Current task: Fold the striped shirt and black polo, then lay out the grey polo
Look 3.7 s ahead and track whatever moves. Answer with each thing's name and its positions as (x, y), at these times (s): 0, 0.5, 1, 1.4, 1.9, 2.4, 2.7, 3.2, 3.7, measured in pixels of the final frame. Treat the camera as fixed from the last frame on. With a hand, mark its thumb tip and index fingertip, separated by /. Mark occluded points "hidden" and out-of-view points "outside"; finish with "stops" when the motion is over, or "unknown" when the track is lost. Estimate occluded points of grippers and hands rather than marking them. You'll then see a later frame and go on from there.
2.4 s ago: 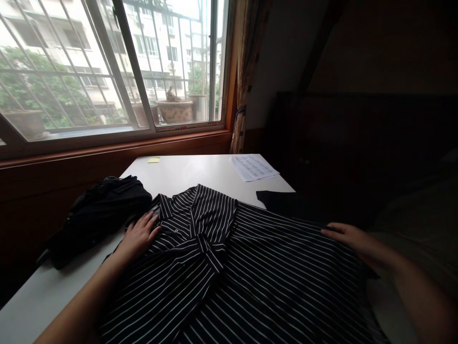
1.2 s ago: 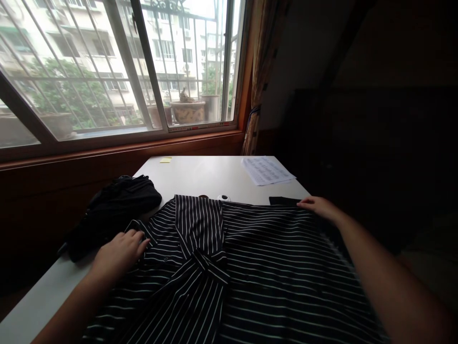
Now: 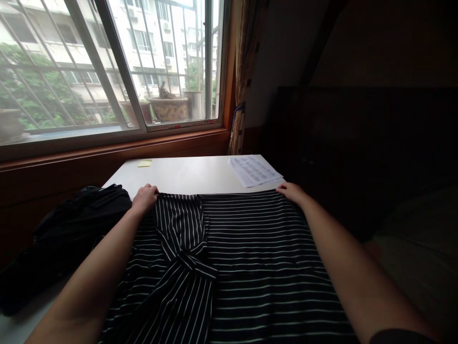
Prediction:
black shirt with white stripes: (223, 260) (227, 264) (226, 276) (226, 279) (225, 274) (223, 267) (225, 264) (228, 270) (223, 289)
left hand: (159, 194)/(159, 194) (162, 199)/(163, 194) (164, 221)/(166, 210) (164, 219)/(166, 207) (168, 209)/(166, 201) (167, 206)/(165, 199) (168, 203)/(166, 196) (166, 217)/(165, 206) (103, 315)/(117, 283)
right hand: (277, 191)/(277, 192) (295, 198)/(293, 199) (295, 226)/(298, 225) (302, 228)/(303, 227) (297, 215)/(299, 211) (284, 204)/(288, 197) (284, 201)/(288, 194) (303, 212)/(304, 208) (328, 268)/(321, 249)

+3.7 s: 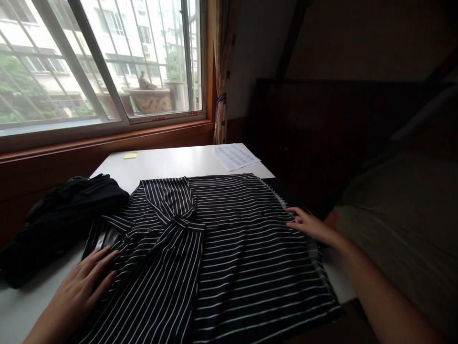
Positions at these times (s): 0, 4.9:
right hand: (288, 223)/(285, 212) (373, 197)/(370, 194)

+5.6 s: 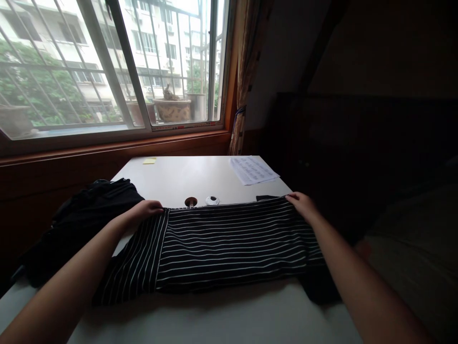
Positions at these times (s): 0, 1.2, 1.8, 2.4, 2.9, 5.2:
black shirt with white stripes: (218, 247) (219, 247) (215, 244) (216, 248) (215, 250) (212, 258)
left hand: (167, 213)/(162, 213) (165, 206)/(170, 201) (204, 223)/(208, 209) (159, 223)/(165, 209) (212, 264)/(217, 242) unknown
right hand: (286, 197)/(286, 197) (285, 197)/(285, 195) (259, 217)/(257, 206) (296, 223)/(292, 212) (223, 253)/(219, 231) (432, 247)/(404, 230)

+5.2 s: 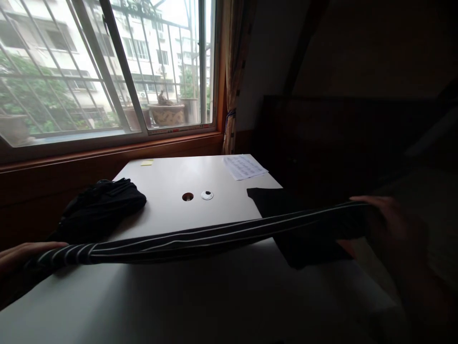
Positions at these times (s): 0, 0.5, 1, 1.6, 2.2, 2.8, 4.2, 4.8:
black shirt with white stripes: (208, 239) (210, 255) (210, 251) (210, 246) (212, 245) (211, 246) (214, 247) (220, 248)
right hand: (363, 208)/(349, 200) (280, 191)/(277, 194) (274, 196)/(271, 195) (222, 219)/(221, 206) (266, 209)/(267, 200) (282, 212)/(281, 205) unknown

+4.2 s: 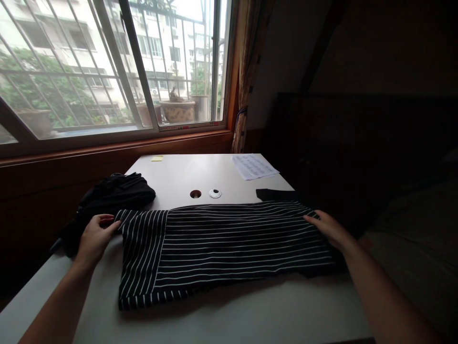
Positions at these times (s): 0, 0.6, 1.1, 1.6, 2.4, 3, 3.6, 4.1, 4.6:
black shirt with white stripes: (220, 246) (227, 248) (227, 249) (225, 249) (224, 249) (193, 260) (190, 259) (221, 248) (230, 244)
left hand: (121, 220)/(113, 218) (152, 228)/(156, 218) (168, 244)/(175, 227) (156, 245)/(164, 229) (145, 243)/(152, 229) (146, 244)/(152, 228) (146, 244)/(152, 229) (157, 240)/(166, 228) (214, 214)/(235, 215)

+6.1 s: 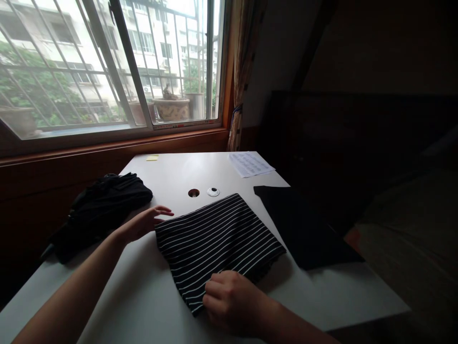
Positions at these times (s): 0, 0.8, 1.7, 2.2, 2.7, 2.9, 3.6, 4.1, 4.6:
black shirt with white stripes: (218, 247) (217, 253) (216, 262) (219, 260) (220, 259) (217, 257) (215, 255) (213, 244) (208, 232)
left hand: (164, 211)/(171, 213) (167, 227)/(169, 218) (229, 228)/(232, 213) (190, 206)/(191, 196) (167, 229)/(164, 228) (165, 221)/(163, 224) (191, 236)/(195, 223) (197, 233)/(202, 219) (187, 235)/(191, 226)
right hand: (207, 311)/(214, 310) (206, 328)/(216, 326) (236, 260)/(231, 235) (242, 268)/(236, 240) (233, 219)/(230, 205) (227, 215)/(227, 203) (228, 227)/(229, 208) (226, 217)/(230, 202) (229, 220)/(226, 213)

